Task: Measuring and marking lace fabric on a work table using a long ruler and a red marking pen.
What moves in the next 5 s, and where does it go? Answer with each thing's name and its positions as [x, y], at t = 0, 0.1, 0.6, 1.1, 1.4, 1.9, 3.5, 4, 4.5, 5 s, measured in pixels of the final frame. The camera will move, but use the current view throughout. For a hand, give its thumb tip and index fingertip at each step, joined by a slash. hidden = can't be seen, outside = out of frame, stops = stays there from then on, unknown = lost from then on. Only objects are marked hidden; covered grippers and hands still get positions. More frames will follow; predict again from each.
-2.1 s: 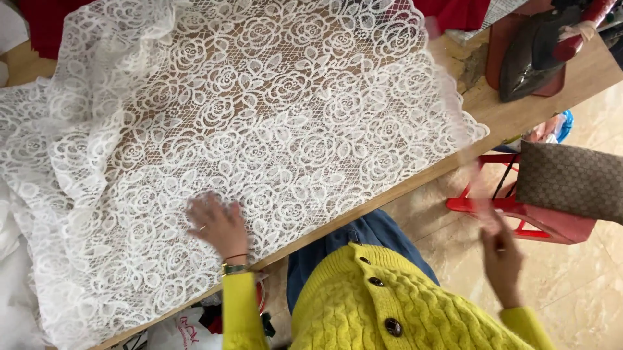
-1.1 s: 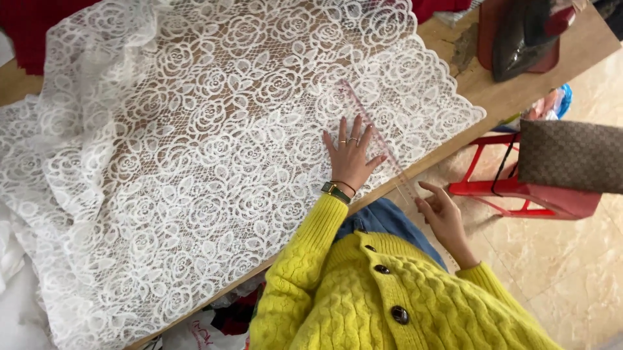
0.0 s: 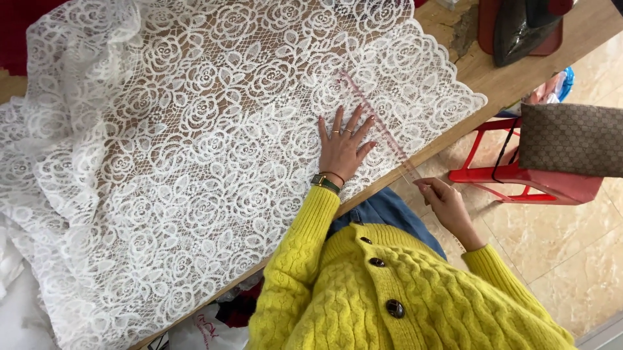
long clear ruler with red markings: [399, 157] [398, 157] [399, 145] [460, 115] [401, 117] [308, 113] [259, 46] stops
left hand: [375, 140]/[372, 116] [375, 140]/[372, 116] [375, 140]/[369, 110] [374, 141]/[366, 112] [375, 141]/[365, 114] [374, 142]/[362, 123] [379, 141]/[368, 108] [375, 139]/[361, 109] [378, 133]/[362, 102] [374, 135]/[359, 103]
right hand: [421, 184]/[416, 183] [421, 185]/[416, 182] [415, 176]/[418, 175] [464, 148]/[469, 151] [414, 157]/[424, 137] [316, 116]/[306, 97] [437, 35]/[428, 18] unknown

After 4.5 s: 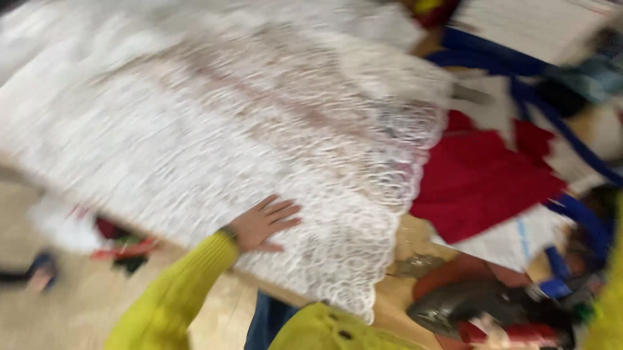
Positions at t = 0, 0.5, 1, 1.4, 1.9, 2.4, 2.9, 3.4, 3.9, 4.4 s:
red marking pen: hidden hidden hidden hidden hidden hidden outside [372, 136] [236, 211] [208, 235]
left hand: [285, 250]/[301, 219] [286, 247]/[304, 217] [291, 251]/[309, 212] [289, 253]/[310, 210] [292, 250]/[311, 209] [291, 248]/[310, 211] [288, 246]/[306, 216] [282, 248]/[295, 220] [231, 263]/[235, 242] [207, 268]/[213, 249]
right hand: outside/[617, 98] outside unknown

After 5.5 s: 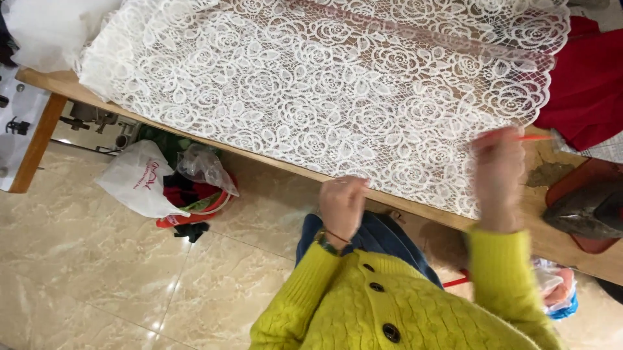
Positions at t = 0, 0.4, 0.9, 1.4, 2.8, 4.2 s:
red marking pen: [516, 139] [426, 137] [433, 131] [451, 122] [423, 129] [445, 134]
left hand: [367, 184]/[369, 187] [402, 173]/[396, 168] [396, 165]/[389, 160] [396, 164]/[389, 161] [363, 143]/[372, 158] [403, 142]/[400, 163]
right hand: [491, 141]/[487, 136] [412, 138]/[417, 138] [416, 134]/[418, 133] [437, 128]/[438, 128] [423, 121]/[414, 123] [442, 129]/[431, 133]

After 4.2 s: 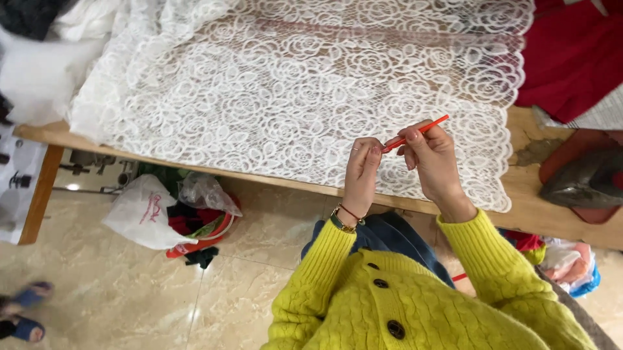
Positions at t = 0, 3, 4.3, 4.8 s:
thin dark pen: hidden hidden [318, 140] [273, 129]
left hand: [376, 146]/[377, 167] [450, 137]/[438, 114] [325, 144]/[334, 147] [277, 128]/[279, 129]
right hand: [413, 128]/[404, 134] outside [381, 64]/[376, 48] unknown

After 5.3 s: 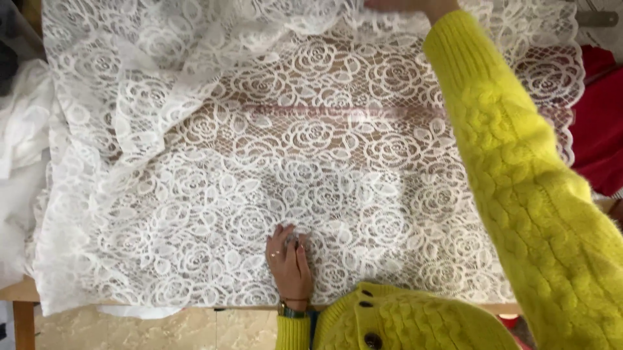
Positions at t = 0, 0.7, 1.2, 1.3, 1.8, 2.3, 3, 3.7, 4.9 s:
white floral lace fabric: [287, 146] [292, 164] [293, 134] [290, 146] [290, 146] [290, 146] [306, 124] [302, 165] [323, 150]
thin dark pen: [296, 246] [294, 246] [291, 236] [289, 239] [327, 268] [348, 243] [334, 191] [327, 203] [543, 311]
left hand: [297, 247]/[301, 236] [297, 246]/[303, 238] [301, 237]/[299, 232] [299, 239]/[299, 234] [336, 278]/[338, 266] [284, 284]/[288, 270] [122, 58]/[95, 59] [210, 213]/[220, 220] [436, 290]/[442, 255]
right hand: [367, 19]/[384, 13] [380, 192]/[368, 190] [425, 71]/[455, 34] [399, 119]/[419, 86] [347, 291]/[333, 275] [341, 238]/[326, 233] [329, 192]/[329, 179] [320, 205]/[319, 191] [537, 301]/[530, 296]

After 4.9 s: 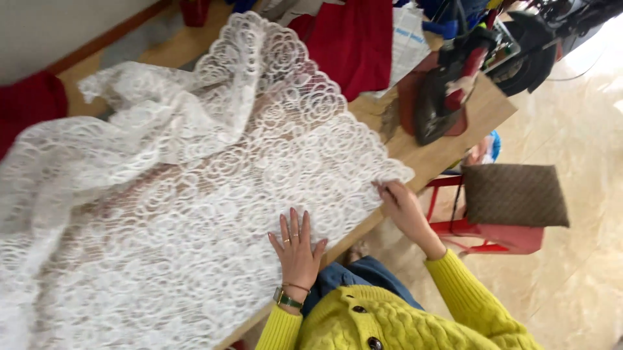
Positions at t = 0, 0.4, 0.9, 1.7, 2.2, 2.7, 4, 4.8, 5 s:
thin dark pen: [390, 194] [376, 88] [408, 51] [436, 54] [464, 57] [378, 115] [409, 131] [420, 156] [431, 158]
clear triangular set square: hidden hidden hidden hidden [388, 143] [314, 202] [370, 167] stops
red cloth piece with angular edges: [350, 47] [350, 47] [352, 43] [352, 62] stops
left hand: [328, 240]/[306, 212] [347, 220]/[326, 199] [347, 220]/[327, 199] [342, 219]/[323, 198] [316, 223]/[285, 200] [299, 238]/[302, 233] [348, 186]/[339, 183] [371, 202]/[339, 190] [369, 211]/[333, 193]
right hand: [380, 191]/[378, 191] [371, 94]/[380, 88] [395, 53]/[398, 52] outside [432, 56]/[432, 59] [371, 119]/[372, 117] [404, 131]/[398, 122] [417, 149]/[410, 150] [423, 150]/[418, 152]

